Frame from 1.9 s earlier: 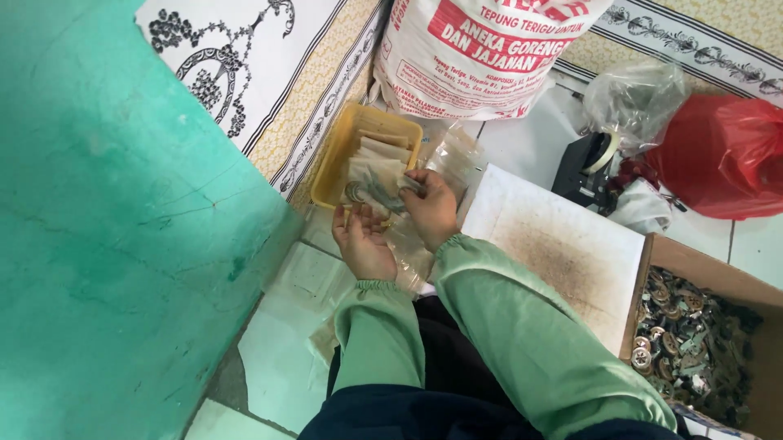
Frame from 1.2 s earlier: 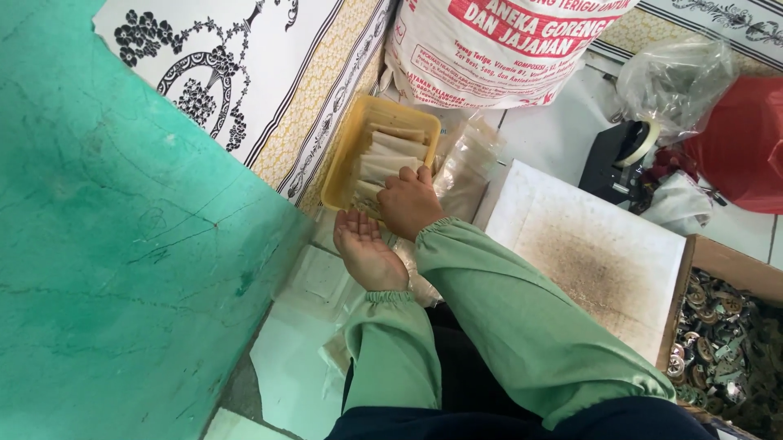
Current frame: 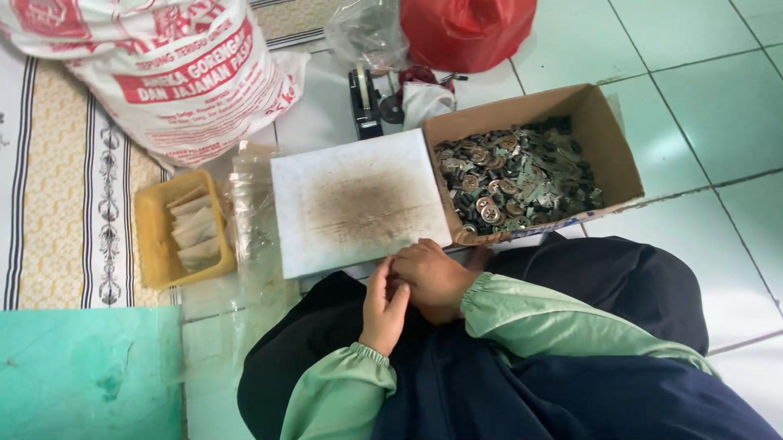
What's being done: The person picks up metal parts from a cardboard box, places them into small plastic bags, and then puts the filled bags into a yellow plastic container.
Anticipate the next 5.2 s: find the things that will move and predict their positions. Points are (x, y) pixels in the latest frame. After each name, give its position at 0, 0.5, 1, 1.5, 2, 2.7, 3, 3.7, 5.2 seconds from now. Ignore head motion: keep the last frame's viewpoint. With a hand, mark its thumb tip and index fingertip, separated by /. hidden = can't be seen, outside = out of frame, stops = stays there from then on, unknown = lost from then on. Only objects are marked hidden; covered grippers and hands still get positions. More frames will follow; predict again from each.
wide flat metal plate: hidden hidden hidden hidden hidden (536, 190) (517, 201) (476, 224) (401, 199)
left hand: (405, 284)/(388, 254) (491, 250)/(496, 234) (506, 269)/(500, 250) (505, 258)/(500, 246) (514, 222)/(508, 216) (511, 214)/(507, 209) (511, 211)/(508, 207) (473, 228)/(470, 223) (428, 221)/(427, 211)
right hand: (393, 286)/(394, 277) (542, 214)/(536, 214) (539, 238)/(538, 243) (542, 189)/(535, 178) (521, 194)/(515, 195) (536, 196)/(531, 196) (527, 198)/(519, 196) (480, 224)/(479, 221) (435, 218)/(426, 212)

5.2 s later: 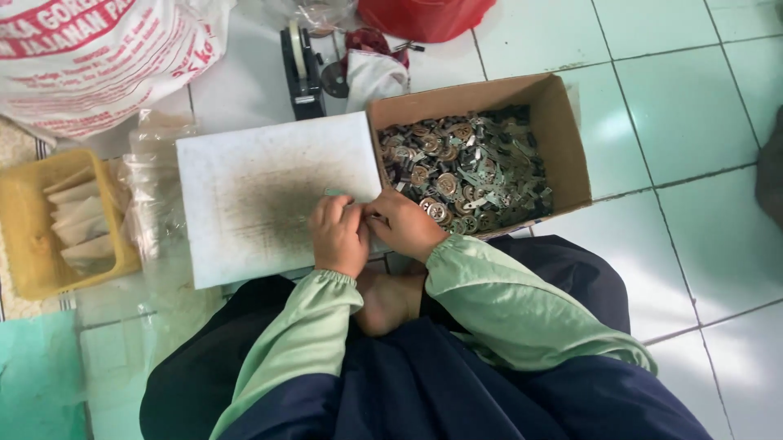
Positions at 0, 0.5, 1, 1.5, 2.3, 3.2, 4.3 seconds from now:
small flat metal strip: hidden hidden hidden hidden (502, 188) (338, 208) (334, 209)
left hand: (364, 219)/(362, 209) (472, 211)/(473, 201) (473, 206)/(476, 202) (472, 207)/(470, 204) (468, 207)/(465, 203) (329, 216)/(330, 211) (348, 226)/(346, 226)
right hand: (370, 218)/(361, 209) (540, 175)/(530, 170) (518, 195)/(505, 188) (513, 189)/(508, 190) (508, 182)/(506, 180) (348, 201)/(347, 195) (376, 224)/(369, 216)

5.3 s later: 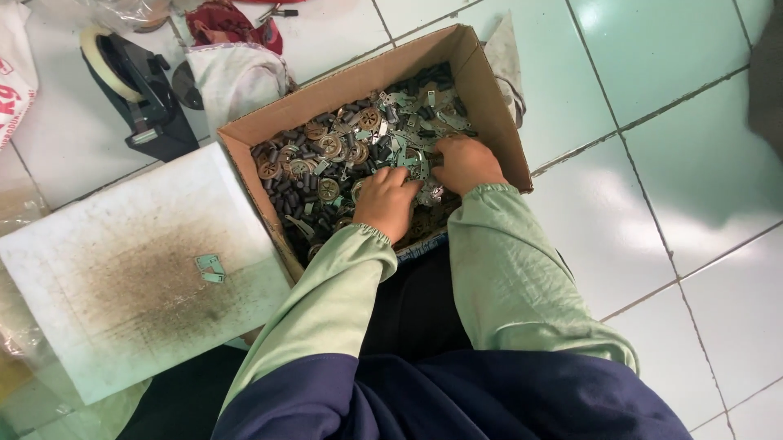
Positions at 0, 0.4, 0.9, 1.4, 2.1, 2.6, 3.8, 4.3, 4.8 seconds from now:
narrow metal bracket: hidden hidden (401, 172) hidden hidden hidden (210, 270) (209, 284) (209, 284)
narrow metal bracket: hidden hidden hidden hidden (424, 167) (394, 202) (224, 256) (226, 273) (226, 273)
left hand: (408, 197)/(414, 188) (392, 202)/(391, 188) (398, 180)/(399, 176) (389, 198)/(387, 196) (391, 208)/(386, 209) (388, 223)/(393, 219) (215, 280)/(215, 268) (288, 293)/(285, 279) (386, 219)/(389, 213)
right hand: (437, 168)/(436, 150) (438, 170)/(439, 161) (410, 169)/(407, 171) (456, 155)/(451, 140) (429, 177)/(425, 164) (405, 193)/(404, 187) (240, 261)/(229, 255) (306, 277)/(289, 268) (464, 160)/(456, 152)

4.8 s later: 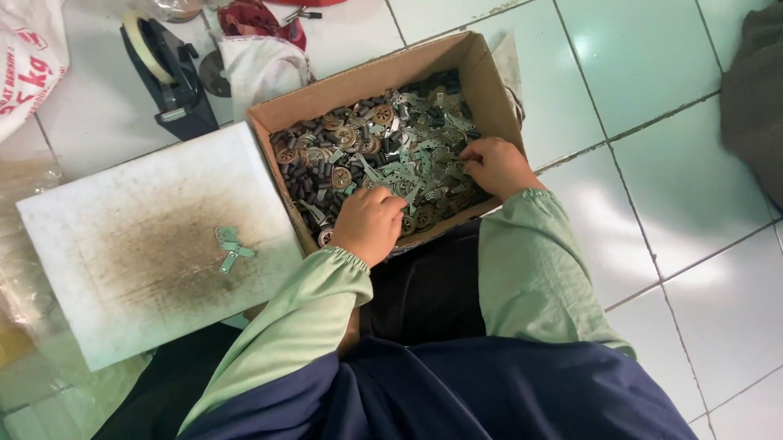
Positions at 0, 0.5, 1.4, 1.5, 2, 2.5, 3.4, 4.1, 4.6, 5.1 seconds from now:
small silver metal piece: hidden hidden (432, 166) (428, 170) (425, 184) (316, 256) (248, 245) (238, 268) stops
left hand: (399, 211)/(401, 206) (414, 203)/(409, 197) (418, 192)/(421, 190) (417, 177)/(418, 166) (423, 187)/(421, 180) (309, 268)/(305, 260) (246, 257)/(241, 250) (393, 244)/(395, 233) (408, 215)/(419, 206) (403, 211)/(398, 184)
right hand: (470, 163)/(462, 155) (437, 193)/(431, 182) (438, 166)/(435, 168) (437, 168)/(434, 171) (427, 187)/(426, 186) (326, 255)/(316, 242) (269, 239)/(262, 230) (450, 184)/(446, 171) (450, 172)/(438, 168) (458, 168)/(451, 155)

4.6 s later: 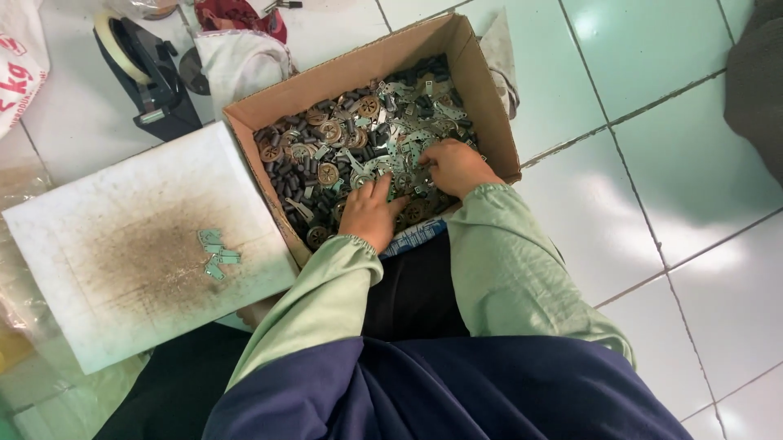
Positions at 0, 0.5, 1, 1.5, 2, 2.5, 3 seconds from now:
shiny metal clip: hidden hidden hidden hidden (404, 152) (395, 163) (388, 178)
left hand: (391, 211)/(404, 201) (386, 207)/(381, 179) (385, 202)/(380, 190) (381, 200)/(375, 198) (376, 195)/(372, 198) (354, 216)/(354, 215) (357, 220)/(358, 209)
right hand: (434, 165)/(423, 161) (443, 160)/(437, 147) (426, 166)/(421, 150) (417, 167)/(410, 152) (405, 165)/(409, 161) (399, 178)/(401, 171) (392, 193)/(391, 185)

